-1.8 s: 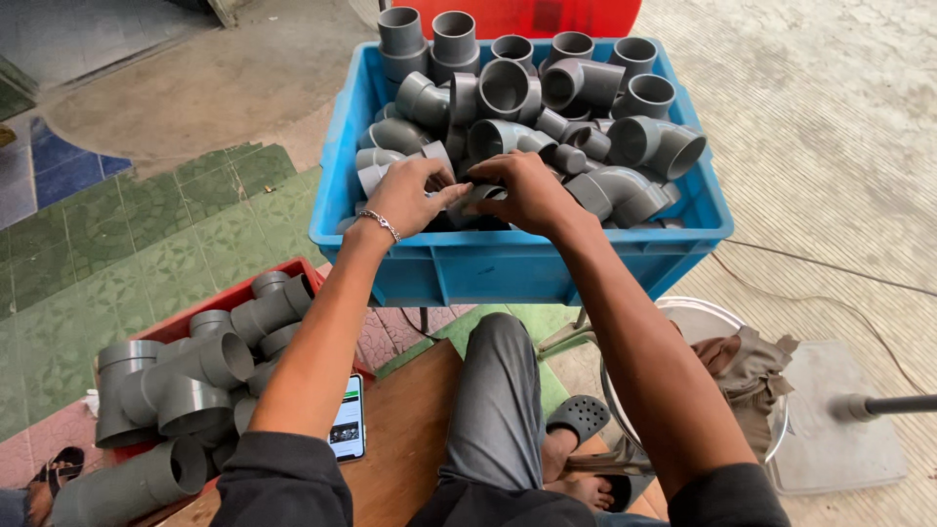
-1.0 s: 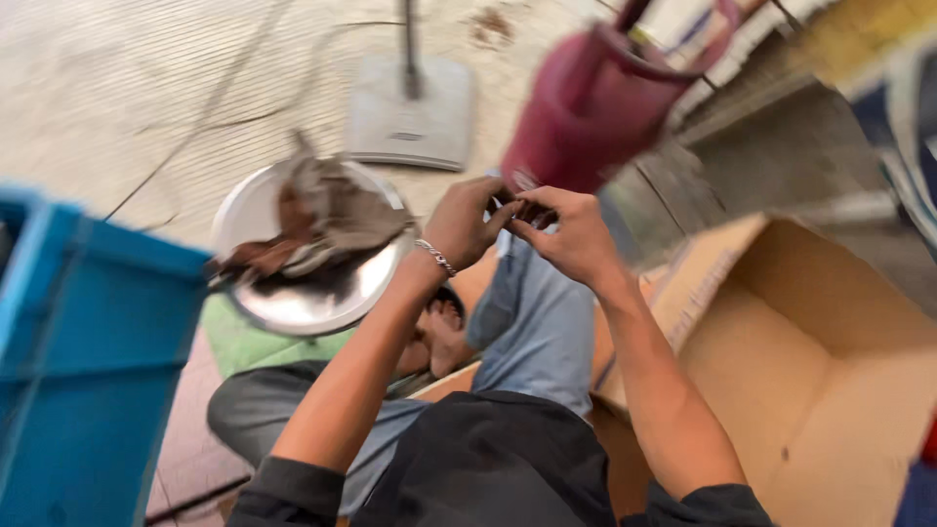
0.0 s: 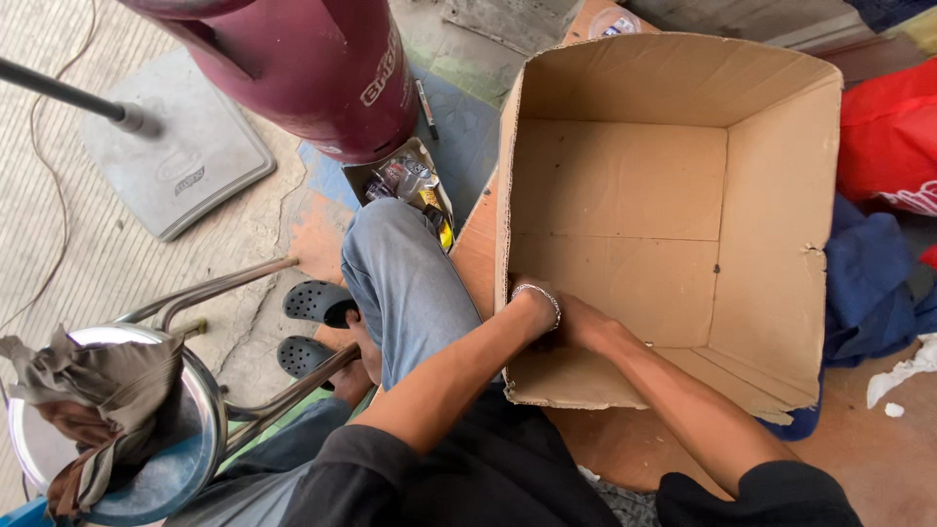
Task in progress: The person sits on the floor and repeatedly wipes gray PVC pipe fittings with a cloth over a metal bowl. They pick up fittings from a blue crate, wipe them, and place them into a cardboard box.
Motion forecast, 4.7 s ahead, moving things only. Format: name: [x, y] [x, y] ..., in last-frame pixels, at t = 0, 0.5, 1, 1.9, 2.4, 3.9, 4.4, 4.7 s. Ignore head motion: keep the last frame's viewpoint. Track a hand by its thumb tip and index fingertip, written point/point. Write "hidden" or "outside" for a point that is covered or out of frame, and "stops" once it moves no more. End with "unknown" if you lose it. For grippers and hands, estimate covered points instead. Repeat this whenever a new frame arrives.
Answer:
small gray PVC fitting: [473, 280] [590, 250] [200, 337] [135, 477] [162, 460] hidden hidden hidden
brown wiping cloth: [100, 403] [100, 403] [100, 403] [64, 394] [88, 412] [121, 417] [109, 405] [107, 413]
left hand: [549, 309]/[549, 307] [577, 277]/[577, 246] [244, 336]/[190, 331] [155, 474]/[121, 474] [168, 464]/[147, 473] [148, 471]/[148, 475] [176, 458]/[132, 454] [166, 454]/[122, 449]
right hand: [538, 337]/[540, 307] [571, 288]/[562, 278] [195, 359]/[189, 311] [73, 376]/[76, 370] [92, 491]/[75, 489] [131, 483]/[90, 481] [137, 469]/[83, 483] [128, 462]/[91, 478]

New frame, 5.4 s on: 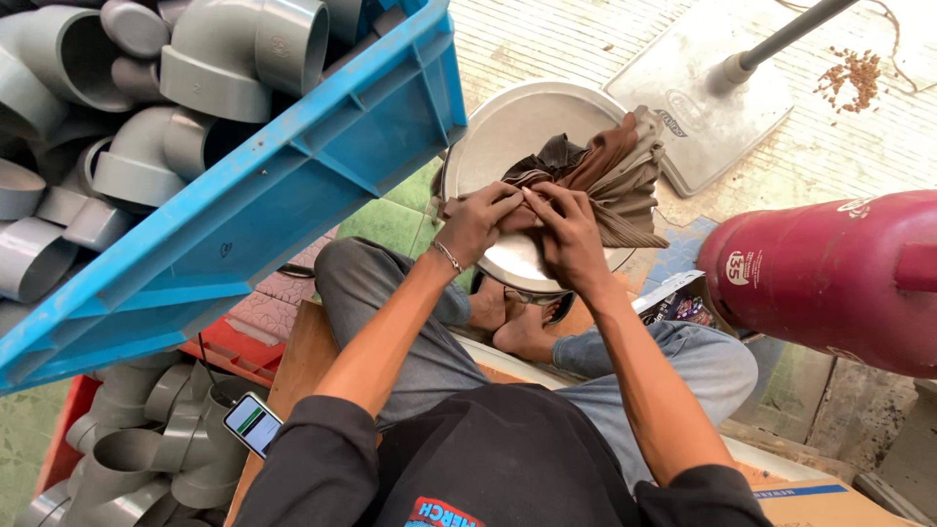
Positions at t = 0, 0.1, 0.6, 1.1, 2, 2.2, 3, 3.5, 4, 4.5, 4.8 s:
left hand: [501, 217]/[524, 199] [502, 210]/[525, 201] [519, 216]/[512, 201] [527, 224]/[524, 193] [525, 236]/[519, 204] [529, 222]/[525, 189] [541, 213]/[533, 173] [518, 183]/[530, 176] [507, 188]/[509, 169] [522, 188]/[521, 165] [527, 208]/[518, 173]
right hand: [538, 220]/[523, 194] [535, 222]/[524, 194] [535, 205]/[521, 187] [522, 214]/[523, 195] [523, 209]/[524, 205] [527, 197]/[530, 181] [546, 212]/[547, 183] [518, 164]/[538, 180] [501, 190]/[545, 183] [530, 183]/[532, 174] [535, 183]/[536, 176]

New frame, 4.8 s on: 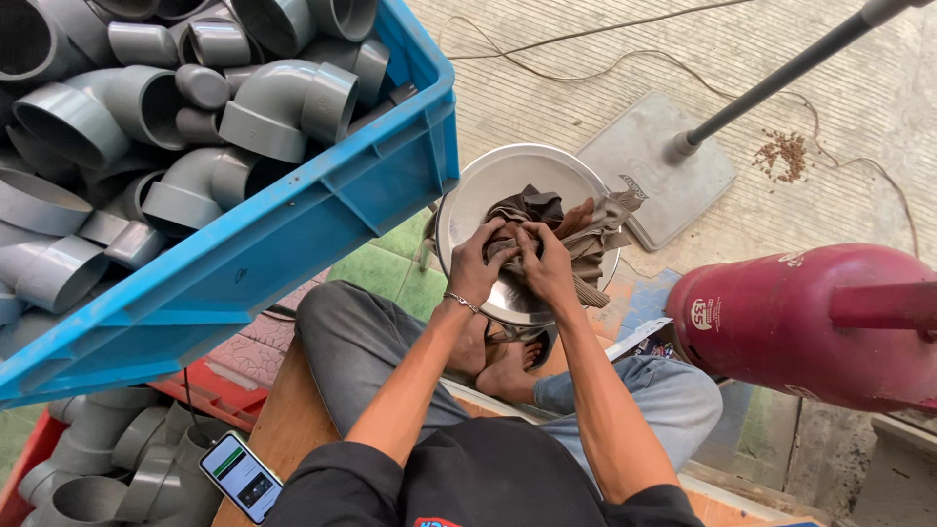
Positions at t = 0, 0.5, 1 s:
left hand: [514, 251]/[506, 221] [499, 246]/[506, 226] [510, 255]/[488, 232]

